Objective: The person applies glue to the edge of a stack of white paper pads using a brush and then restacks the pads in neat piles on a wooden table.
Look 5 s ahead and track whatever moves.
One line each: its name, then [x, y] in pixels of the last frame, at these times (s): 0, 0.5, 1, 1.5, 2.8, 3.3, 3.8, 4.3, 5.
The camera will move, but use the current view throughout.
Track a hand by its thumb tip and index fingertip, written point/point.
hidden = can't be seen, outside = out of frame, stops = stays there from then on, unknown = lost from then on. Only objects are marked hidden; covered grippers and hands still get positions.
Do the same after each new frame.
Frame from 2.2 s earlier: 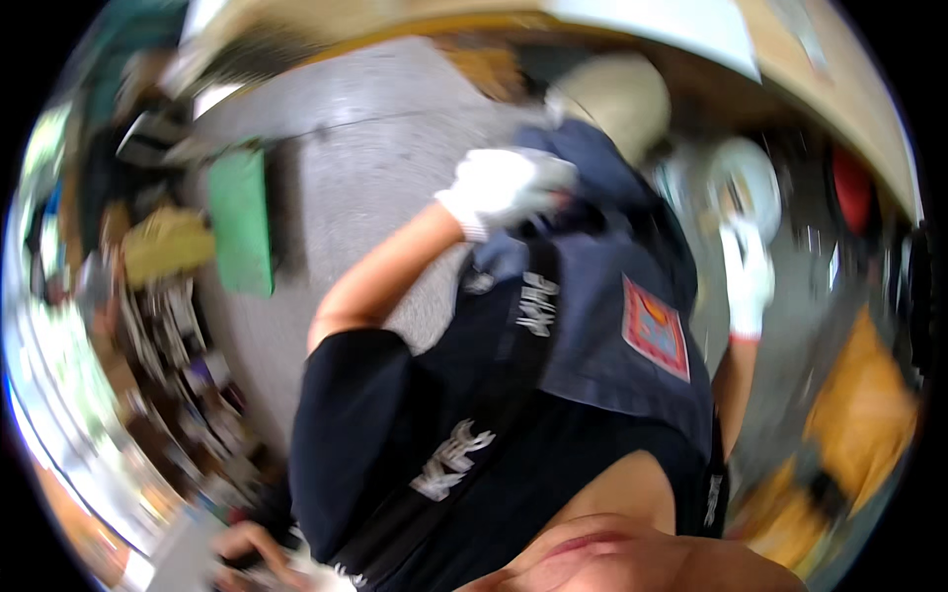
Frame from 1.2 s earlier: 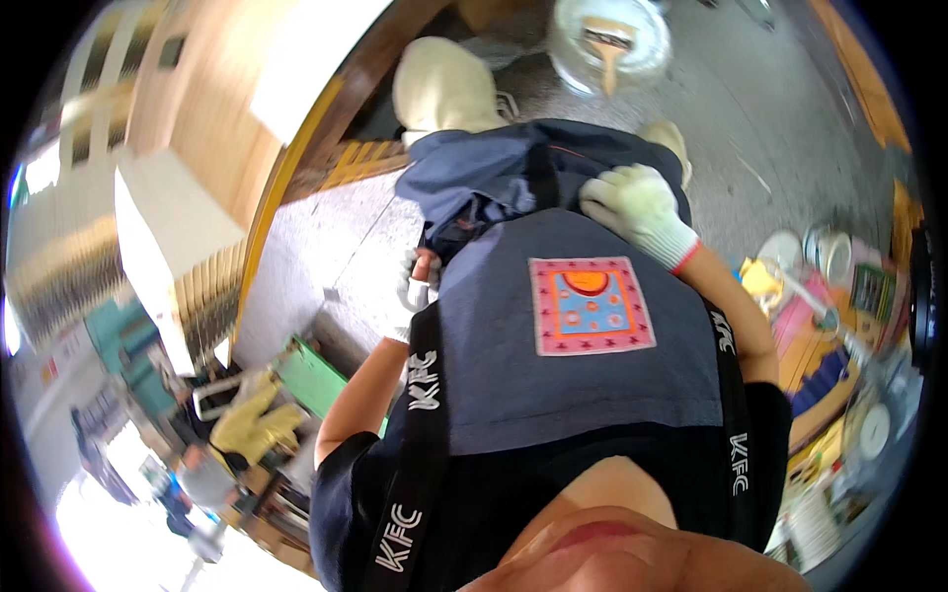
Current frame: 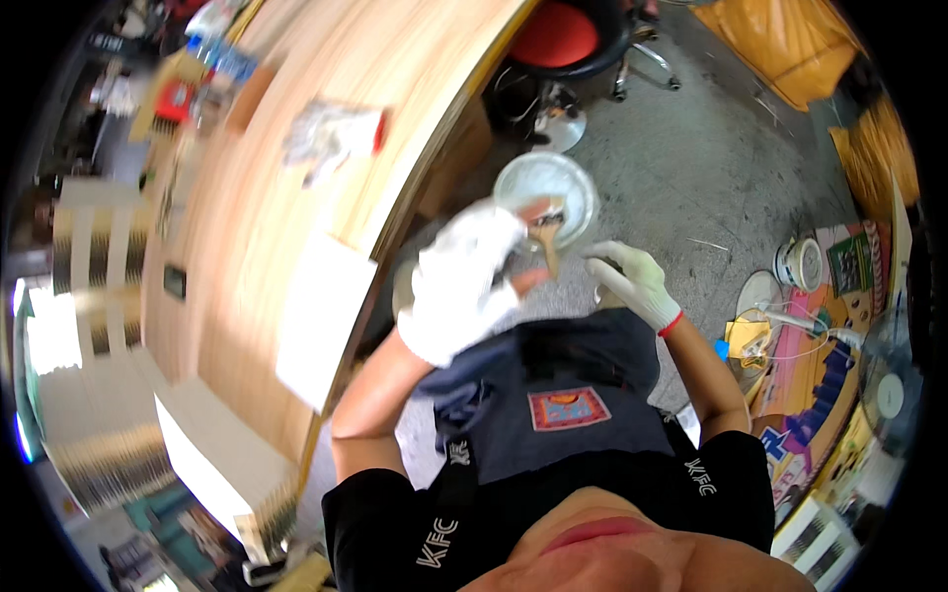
wide wooden glue brush: [547, 229] [547, 229] [547, 229] [547, 229] [547, 229] [547, 229] [547, 229] [547, 229] [566, 218]
stack of white paper pads: hidden outside outside outside [404, 87] [418, 68] [398, 59] [405, 72] [407, 71]
left hand: [537, 276]/[535, 210] [427, 14]/[390, 9] outside outside [340, 103]/[314, 64] [414, 146]/[421, 78] [405, 86]/[412, 59] [401, 90]/[405, 68] [508, 215]/[502, 191]
right hand: [593, 267]/[589, 257] outside outside outside [658, 359]/[659, 340] [613, 384]/[620, 373] [482, 118]/[510, 87] [526, 159]/[527, 139] [591, 242]/[579, 242]

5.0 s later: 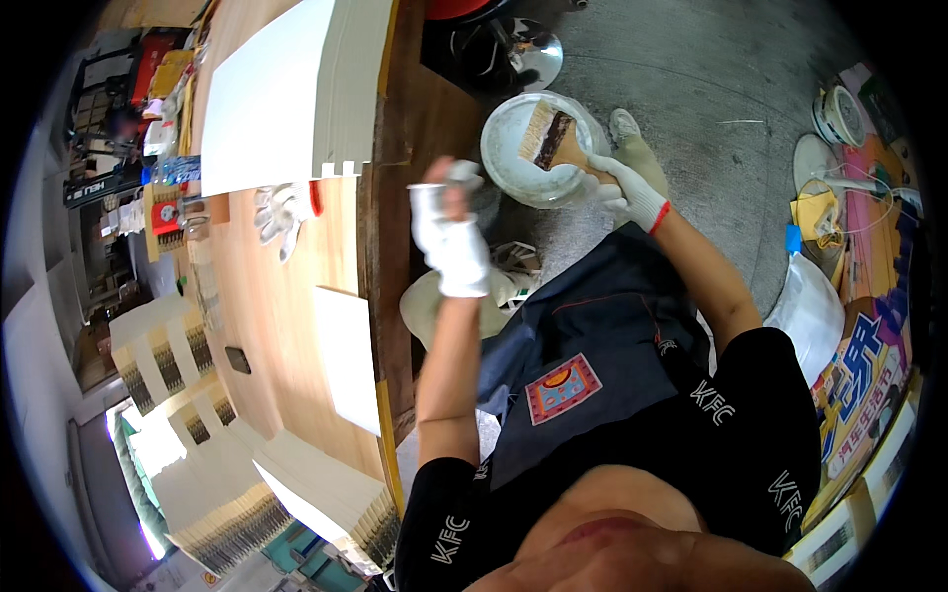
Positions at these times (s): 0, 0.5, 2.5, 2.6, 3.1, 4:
wide wooden glue brush: [555, 142] [613, 133] [548, 137] [543, 134] [502, 52] [422, 34]
round white bucket lid: [538, 148] [539, 154] [475, 219] [483, 214] [542, 157] [544, 130]
left hand: [453, 186]/[444, 160] [533, 200]/[512, 203] [490, 263]/[501, 263] [498, 263]/[500, 262] [523, 203]/[490, 196] [297, 143]/[284, 62]
right hand: [592, 158]/[579, 163] [640, 163]/[631, 146] [596, 153]/[573, 161] [589, 153]/[564, 162] [560, 97]/[538, 80] [464, 70]/[446, 45]

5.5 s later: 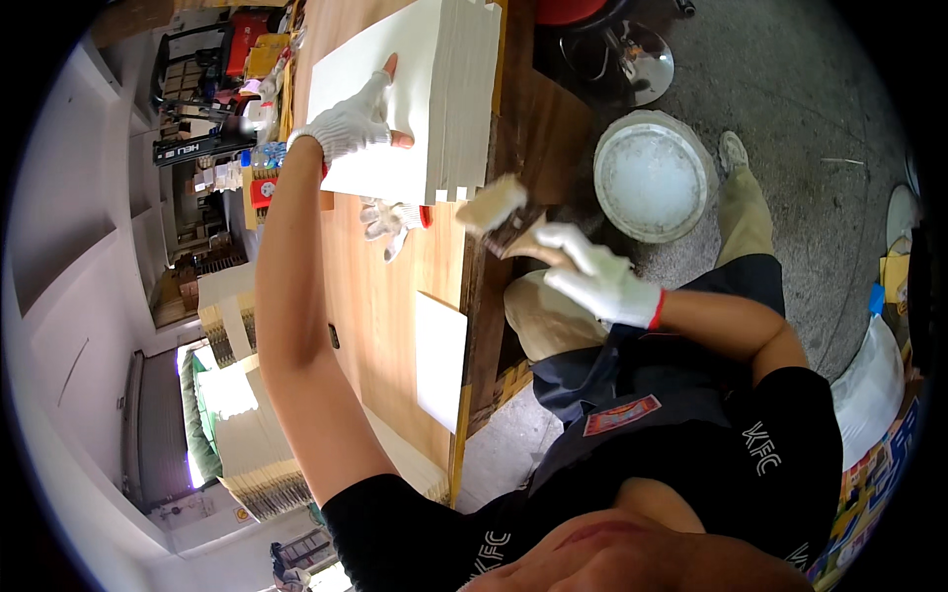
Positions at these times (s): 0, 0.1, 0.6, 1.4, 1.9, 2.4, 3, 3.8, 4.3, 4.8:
wide wooden glue brush: [508, 223] [514, 158] [487, 91] [474, 49] [486, 20] [465, 199] [479, 67] [465, 234] [477, 79] [637, 197]
left hand: [407, 145]/[391, 55] [407, 143]/[390, 54] [405, 146]/[389, 54] [406, 145]/[393, 52] [408, 146]/[392, 54] [409, 142]/[393, 54] [406, 146]/[390, 56] [408, 147]/[392, 55] [412, 138]/[397, 53] [362, 160]/[348, 152]
right hand: [551, 263]/[541, 223] [564, 218]/[545, 183] [563, 78]/[523, 82] [508, 84]/[508, 49] [508, 75]/[509, 44] [505, 264]/[496, 217] [514, 112]/[510, 76] [511, 272]/[501, 228] [497, 147]/[505, 106] [651, 239]/[644, 200]

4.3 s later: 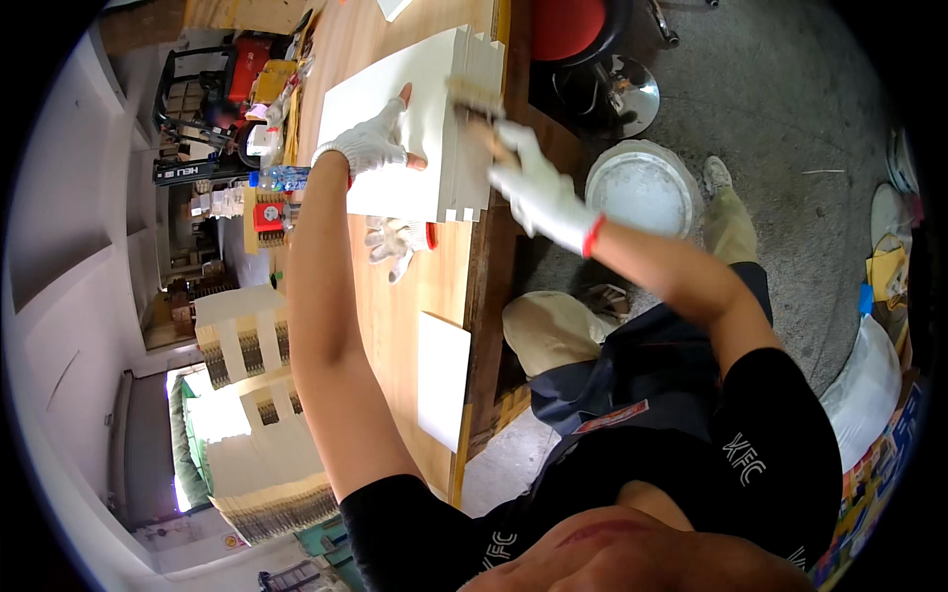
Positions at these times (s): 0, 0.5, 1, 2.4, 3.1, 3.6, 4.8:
wide wooden glue brush: [478, 115] [623, 221] [625, 201] [625, 201] [625, 201] hidden hidden
single white paper pad: hidden hidden [382, 135] [383, 301] [399, 349] [402, 342] [408, 348]
left hand: [420, 169]/[406, 89] [373, 187]/[360, 180] [380, 197]/[396, 195] [355, 370]/[356, 349] [439, 401]/[422, 412] [457, 403]/[437, 407] [465, 413]/[444, 418]
right hand: [497, 176]/[503, 140] [638, 259]/[630, 223] [646, 275]/[647, 258] [412, 241]/[417, 236] [440, 278]/[428, 251] [468, 293]/[433, 268] [477, 310]/[437, 274]

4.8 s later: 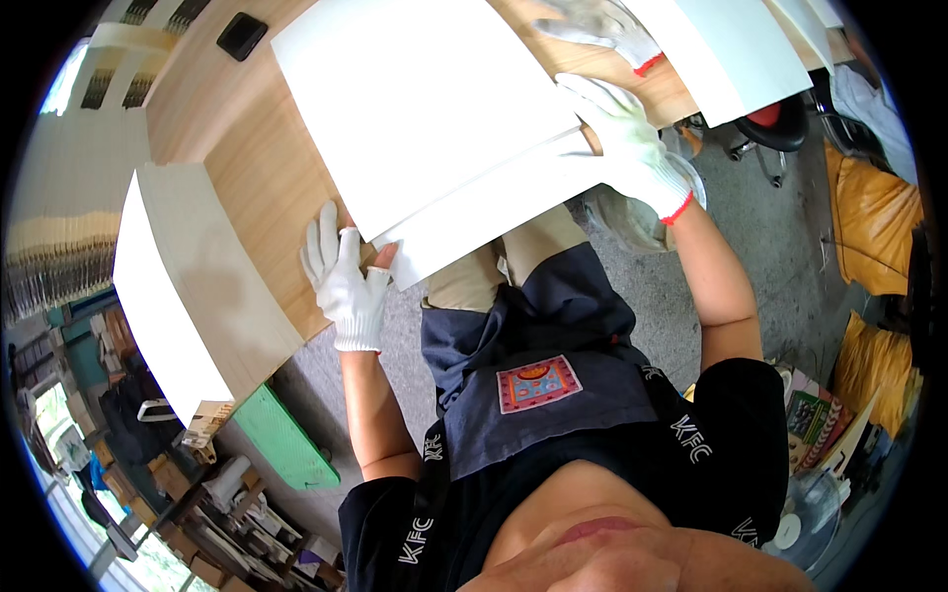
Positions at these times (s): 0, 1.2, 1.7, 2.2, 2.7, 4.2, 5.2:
single white paper pad: [422, 107] [423, 103] [422, 108] [423, 109] [418, 113] [395, 102] [406, 77]
white cover sheet with printed side: [489, 207] [487, 208] [485, 211] [482, 207] [480, 212] [493, 204] [470, 156]
left hand: [391, 247]/[354, 233] [386, 243]/[353, 223] [394, 242]/[353, 212] [366, 195]/[341, 170] [412, 244]/[354, 221] [439, 251]/[421, 194] [393, 186]/[378, 192]
right hand: [557, 158]/[563, 83] [565, 155]/[565, 78] [563, 156]/[567, 78] [561, 152]/[563, 79] [565, 156]/[569, 75] [532, 133]/[528, 108] [498, 107]/[508, 96]

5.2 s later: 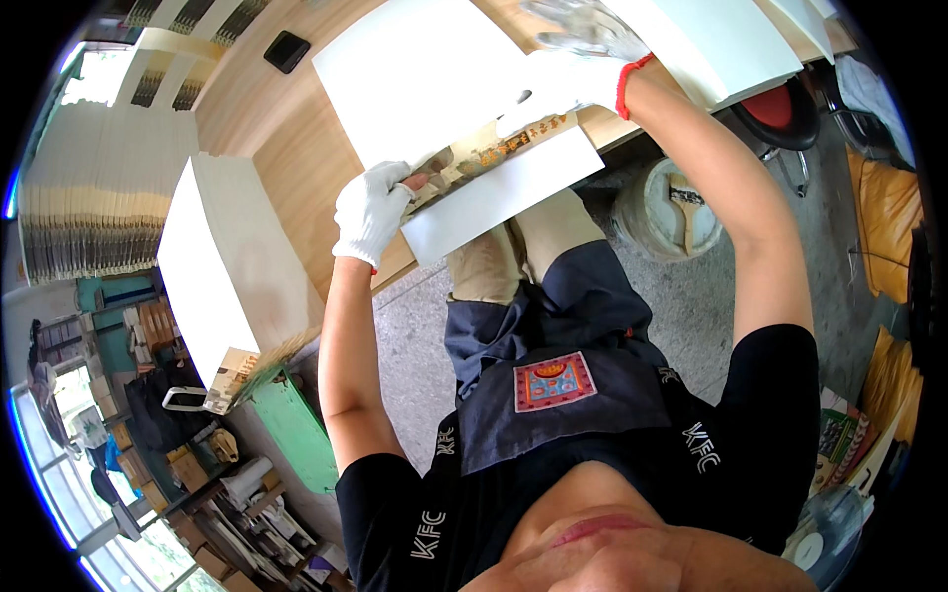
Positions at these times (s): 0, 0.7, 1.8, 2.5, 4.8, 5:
single white paper pad: [427, 81] [433, 80] [446, 69] [446, 69] [204, 321] [166, 346]
white cover sheet with printed side: [486, 151] [480, 157] [484, 155] [507, 141] [305, 291] [234, 320]
spare white glove with red cuff: [585, 25] [585, 25] [549, 60] [367, 224] [583, 86] [583, 86]
left hand: [421, 179]/[408, 186] [421, 181]/[405, 184] [443, 156]/[482, 127] [482, 153]/[468, 126] [216, 374]/[213, 348] [181, 388]/[185, 379]
right hand: [511, 111]/[521, 103] [514, 120]/[526, 106] [593, 73]/[581, 58] [396, 241]/[384, 226] [331, 82]/[300, 80] [213, 180]/[203, 180]

